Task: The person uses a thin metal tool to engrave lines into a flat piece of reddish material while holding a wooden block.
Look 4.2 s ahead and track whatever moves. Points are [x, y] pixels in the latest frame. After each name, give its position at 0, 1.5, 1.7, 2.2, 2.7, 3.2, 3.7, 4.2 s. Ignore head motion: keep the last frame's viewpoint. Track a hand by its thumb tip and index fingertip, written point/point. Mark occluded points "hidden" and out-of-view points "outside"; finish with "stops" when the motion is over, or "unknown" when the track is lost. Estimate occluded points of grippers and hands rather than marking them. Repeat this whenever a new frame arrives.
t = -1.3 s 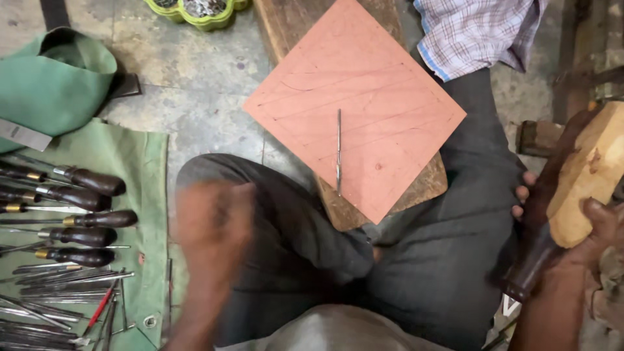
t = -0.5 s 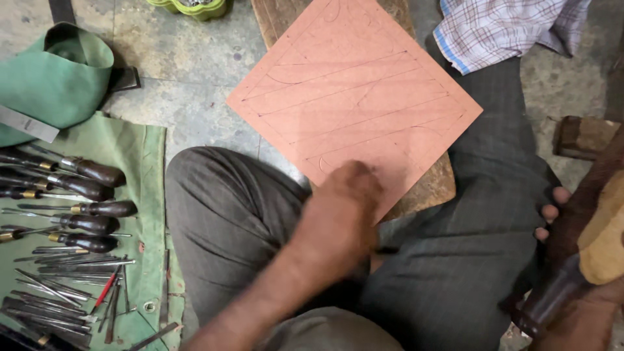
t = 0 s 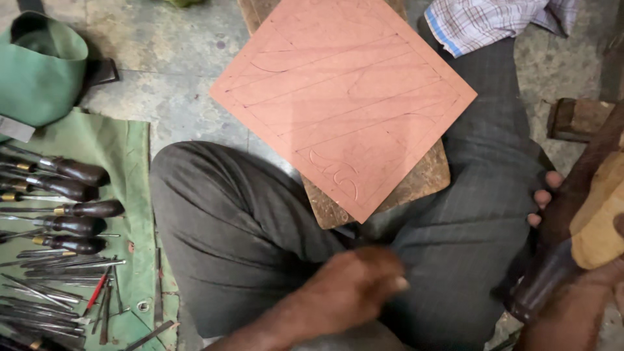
thin metal chisel: hidden [213, 57] [218, 52] [228, 192] [297, 191] [237, 202] [292, 86] [408, 87]
reddish square sheet: [344, 98] [331, 84] [336, 81] [334, 90] stops
two-tone wooden mallet: [591, 214] [460, 86] [466, 95] [588, 204] [585, 213] [589, 223] [590, 212] [612, 203]
worn brown wooden board: [406, 190] [375, 177] [375, 178] [374, 188] stops
left hand: [400, 286]/[397, 279] [236, 65]/[218, 48] [239, 60]/[216, 51] [239, 192]/[237, 186] [317, 178]/[311, 184] [259, 192]/[245, 195] [313, 105]/[303, 92] [409, 113]/[407, 103]
right hand: outside/[582, 178] [446, 115]/[454, 93] [452, 120]/[457, 96] [611, 186]/[571, 166] [605, 219]/[577, 178] [621, 218]/[584, 186] [609, 220]/[578, 182] [598, 224]/[580, 190]

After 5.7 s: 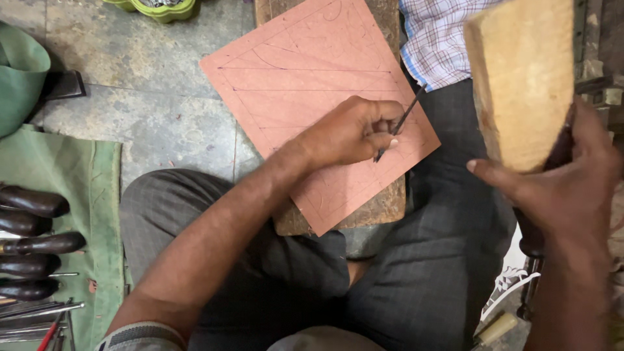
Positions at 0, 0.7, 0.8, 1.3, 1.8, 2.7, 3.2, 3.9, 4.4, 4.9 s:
thin metal chisel: [401, 122] [405, 123] [405, 124] [410, 128] [415, 135] [419, 142] [420, 148] [421, 155] [417, 159] [415, 162]
two-tone wooden mallet: [524, 98] [495, 113] [513, 100] [516, 112] [523, 126] [537, 148] [548, 156] [541, 173] [518, 181] [513, 186]
left hand: [400, 143]/[396, 135] [397, 144]/[389, 140] [400, 146]/[385, 139] [404, 151]/[386, 145] [402, 155]/[395, 150] [399, 155]/[400, 154] [402, 158]/[402, 159] [399, 162]/[393, 157] [397, 171]/[395, 164] [394, 170]/[393, 165]
right hand: [472, 163]/[530, 103] [476, 175]/[531, 91] [480, 169]/[535, 91] [481, 177]/[532, 108] [483, 186]/[539, 132] [481, 197]/[537, 157] [480, 196]/[542, 165] [469, 217]/[537, 190] [460, 229]/[530, 203] [456, 236]/[528, 207]

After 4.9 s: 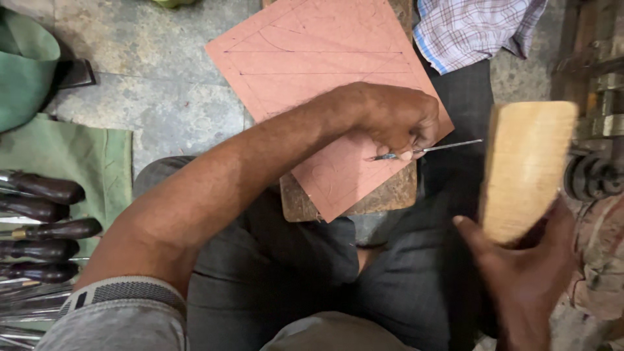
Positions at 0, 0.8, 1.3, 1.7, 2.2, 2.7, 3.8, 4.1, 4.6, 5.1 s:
thin metal chisel: [426, 150] [424, 151] [420, 152] [422, 151] [419, 148] [417, 145] [410, 138] [410, 135] [405, 133] [400, 130]
two-tone wooden mallet: [526, 175] [524, 180] [512, 184] [541, 183] [529, 174] [520, 175] [520, 158] [529, 154] [505, 152] [494, 151]
left hand: [404, 158]/[403, 153] [398, 152]/[401, 154] [397, 154]/[401, 153] [395, 148]/[400, 151] [392, 143]/[401, 149] [392, 136]/[398, 144] [386, 140]/[389, 140] [386, 140]/[388, 137] [379, 138]/[375, 135] [377, 138]/[374, 132]
right hand: [464, 225]/[540, 197] [457, 227]/[525, 204] [452, 229]/[521, 204] [467, 217]/[537, 203] [454, 215]/[515, 198] [455, 219]/[521, 194] [451, 202]/[509, 170] [452, 200]/[512, 174] [447, 197]/[502, 166] [448, 201]/[502, 159]

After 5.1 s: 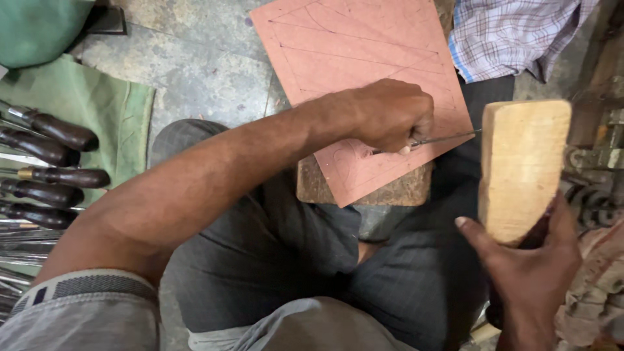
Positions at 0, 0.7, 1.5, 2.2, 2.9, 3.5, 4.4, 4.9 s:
thin metal chisel: [428, 141] [424, 137] [421, 132] [414, 131] [411, 128] [401, 125] [336, 204] [380, 251]
two-tone wooden mallet: [523, 177] [547, 160] [545, 148] [532, 136] [506, 125] [489, 108] [552, 266] [537, 256]
left hand: [403, 145]/[401, 139] [401, 141]/[400, 139] [399, 137]/[392, 142] [387, 136]/[382, 142] [383, 135]/[390, 139] [375, 135]/[375, 141] [338, 233]/[332, 234] [373, 268]/[372, 257]
right hand: [466, 220]/[529, 187] [476, 201]/[545, 166] [481, 201]/[537, 168] [476, 187]/[526, 149] [468, 187]/[510, 138] [463, 172]/[515, 97] [564, 257]/[543, 235] [546, 253]/[540, 231]

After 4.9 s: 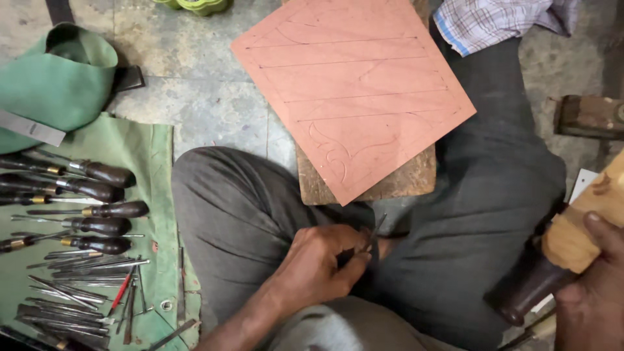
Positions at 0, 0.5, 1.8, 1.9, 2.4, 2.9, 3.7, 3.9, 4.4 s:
thin metal chisel: [371, 242] [313, 170] [331, 167] [332, 166] hidden hidden hidden hidden [349, 144]
two-tone wooden mallet: [580, 232] [579, 204] [584, 184] [580, 180] [331, 145] [313, 140] [328, 120] [334, 116] [347, 90]
left hand: [364, 259]/[363, 248] [335, 170]/[324, 170] [343, 154]/[337, 159] [343, 154]/[338, 159] [363, 167]/[359, 161] [357, 167]/[356, 157] [348, 154]/[347, 144] [348, 151]/[349, 143] [355, 148]/[346, 143]
right hand: [589, 228]/[582, 203] [557, 210]/[603, 182] [545, 197]/[587, 180] [530, 200]/[567, 181] [382, 149]/[353, 101] [381, 141]/[318, 114] [402, 134]/[339, 88] [417, 128]/[345, 80] [432, 135]/[366, 52]

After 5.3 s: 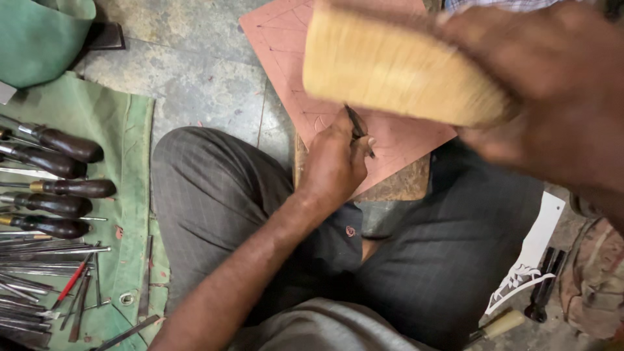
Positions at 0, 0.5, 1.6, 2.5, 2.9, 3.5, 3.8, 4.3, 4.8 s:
thin metal chisel: [360, 130] [368, 122] [391, 120] [413, 128] [421, 135] [429, 149] [432, 156] [438, 168] [436, 173]
two-tone wooden mallet: [409, 66] [442, 51] [514, 65] [513, 112] [559, 113] [568, 158] [544, 175] [545, 196] [531, 207]
left hand: [369, 139]/[357, 131] [376, 136]/[367, 124] [395, 139]/[385, 124] [403, 150]/[402, 137] [408, 152]/[406, 139] [404, 156]/[404, 148] [405, 160]/[408, 164] [407, 164]/[413, 173] [411, 177]/[415, 180]
right hand: [468, 118]/[442, 27] [466, 109]/[469, 12] [495, 130]/[539, 32] [507, 180]/[549, 111] [513, 170]/[529, 142] [498, 205]/[572, 161] [481, 221]/[544, 185] [471, 233]/[549, 204] [459, 244]/[532, 220]

